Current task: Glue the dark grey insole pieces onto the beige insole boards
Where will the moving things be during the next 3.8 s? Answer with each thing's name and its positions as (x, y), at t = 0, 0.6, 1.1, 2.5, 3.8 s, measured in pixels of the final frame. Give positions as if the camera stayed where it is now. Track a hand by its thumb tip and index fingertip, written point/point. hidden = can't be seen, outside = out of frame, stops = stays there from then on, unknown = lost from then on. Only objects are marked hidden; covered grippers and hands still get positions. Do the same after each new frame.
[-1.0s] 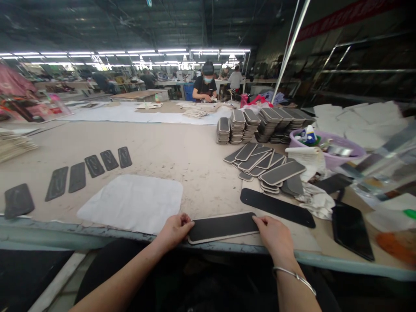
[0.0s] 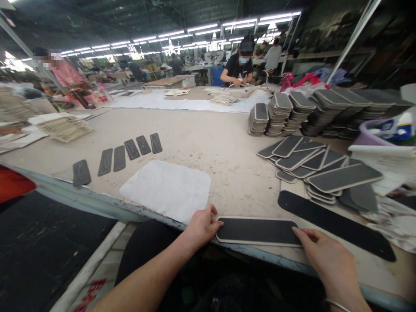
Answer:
dark grey insole piece: (257, 231) (254, 229) (255, 229) (262, 229) (300, 143)
beige insole board: (257, 233) (257, 233) (257, 233) (257, 233) (288, 146)
left hand: (221, 223)/(218, 217) (219, 225)/(222, 219) (220, 224)/(223, 221) (255, 248)/(251, 216) (313, 127)/(297, 125)
right hand: (294, 229)/(299, 236) (295, 227)/(298, 235) (296, 227)/(303, 232) (266, 232)/(279, 214) (235, 276)/(239, 270)

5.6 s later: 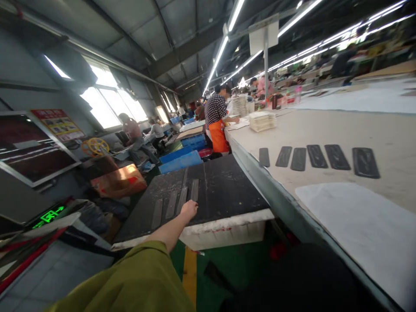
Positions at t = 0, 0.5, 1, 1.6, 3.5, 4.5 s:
dark grey insole piece: (194, 192) (195, 188) (251, 183) hidden hidden hidden
left hand: (211, 209)/(209, 204) (200, 202)/(198, 199) (247, 187)/(245, 182) unknown

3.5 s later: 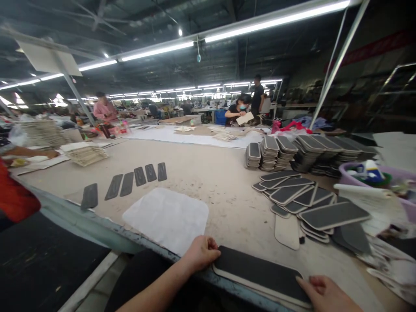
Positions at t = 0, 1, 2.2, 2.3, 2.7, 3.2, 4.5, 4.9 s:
dark grey insole piece: (259, 274) (261, 274) (261, 273) (261, 273) (261, 274) (260, 275) (260, 274) (252, 261)
left hand: (218, 253)/(218, 252) (221, 255)/(216, 262) (220, 255)/(216, 258) (220, 255)/(215, 258) (220, 256)/(215, 259) (221, 255)/(212, 248) (270, 306)/(274, 272) (259, 300)/(252, 243)
right hand: (301, 275)/(309, 284) (299, 277)/(309, 284) (302, 277)/(307, 278) (303, 278)/(306, 279) (305, 281)/(306, 278) (305, 285)/(305, 278) (296, 274)/(300, 262) (268, 254)/(269, 236)

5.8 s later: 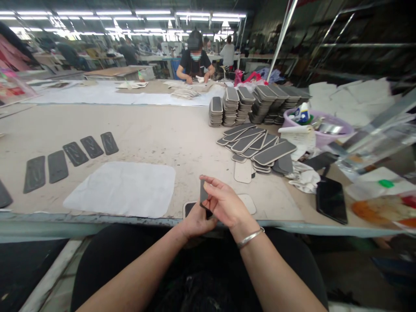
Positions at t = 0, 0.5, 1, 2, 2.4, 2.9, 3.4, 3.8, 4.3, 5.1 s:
dark grey insole piece: (205, 198) (227, 209) (225, 209) (224, 209) (221, 209) (223, 209) (219, 210) (221, 209) (220, 209) (236, 145)
beige insole board with black back: (220, 208) (220, 208) (220, 208) (220, 208) (220, 208) (220, 208) (220, 208) (220, 208) (223, 212) (242, 148)
left hand: (219, 216)/(222, 193) (222, 225)/(230, 204) (225, 223)/(231, 215) (226, 224)/(230, 217) (223, 223)/(232, 215) (219, 203)/(220, 193) (205, 233)/(202, 206) (203, 231)/(202, 206) (201, 210)/(200, 197) (226, 134)/(221, 145)
right hand: (212, 183)/(208, 176) (256, 201)/(257, 194) (255, 204)/(257, 199) (256, 202)/(262, 204) (221, 223)/(225, 199) (230, 220)/(239, 198) (230, 219)/(239, 197) (211, 228)/(218, 201) (242, 203)/(244, 187) (243, 213)/(236, 205)

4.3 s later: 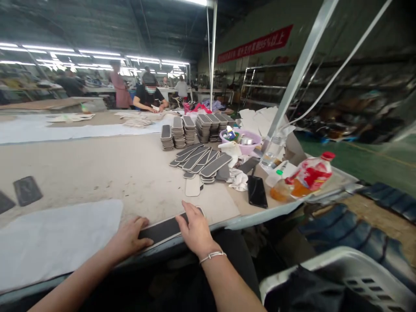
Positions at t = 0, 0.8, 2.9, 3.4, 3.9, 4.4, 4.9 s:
dark grey insole piece: (166, 229) (161, 169) hidden hidden hidden hidden hidden
beige insole board with black back: (166, 231) (160, 170) hidden hidden hidden hidden hidden
left hand: (149, 237)/(148, 224) (146, 162)/(149, 171) unknown
right hand: (179, 216)/(182, 201) (176, 224)/(171, 220) unknown

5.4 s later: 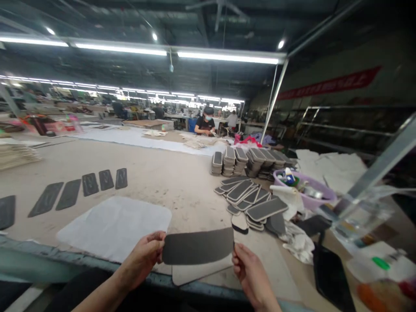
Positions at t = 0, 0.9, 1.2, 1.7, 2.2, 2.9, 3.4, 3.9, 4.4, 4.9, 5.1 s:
dark grey insole piece: (198, 246) (201, 247) (205, 259) (204, 257) (204, 256) (205, 252) (205, 253) (206, 251) (204, 248) (203, 252) (204, 252)
left hand: (167, 242)/(167, 244) (171, 246)/(171, 247) (173, 258)/(174, 260) (176, 258)/(173, 263) (176, 255)/(173, 261) (176, 255)/(171, 260) (174, 257)/(175, 250) (176, 256)/(181, 256) (175, 255)/(181, 255) (173, 254)/(177, 246) (175, 251)/(177, 246)
right hand: (235, 244)/(235, 250) (242, 247)/(242, 254) (245, 253)/(245, 261) (242, 253)/(245, 264) (241, 254)/(246, 263) (242, 253)/(246, 266) (241, 255)/(247, 265) (244, 255)/(247, 263) (182, 285)/(185, 252) (221, 248)/(231, 233) (220, 248)/(231, 233)

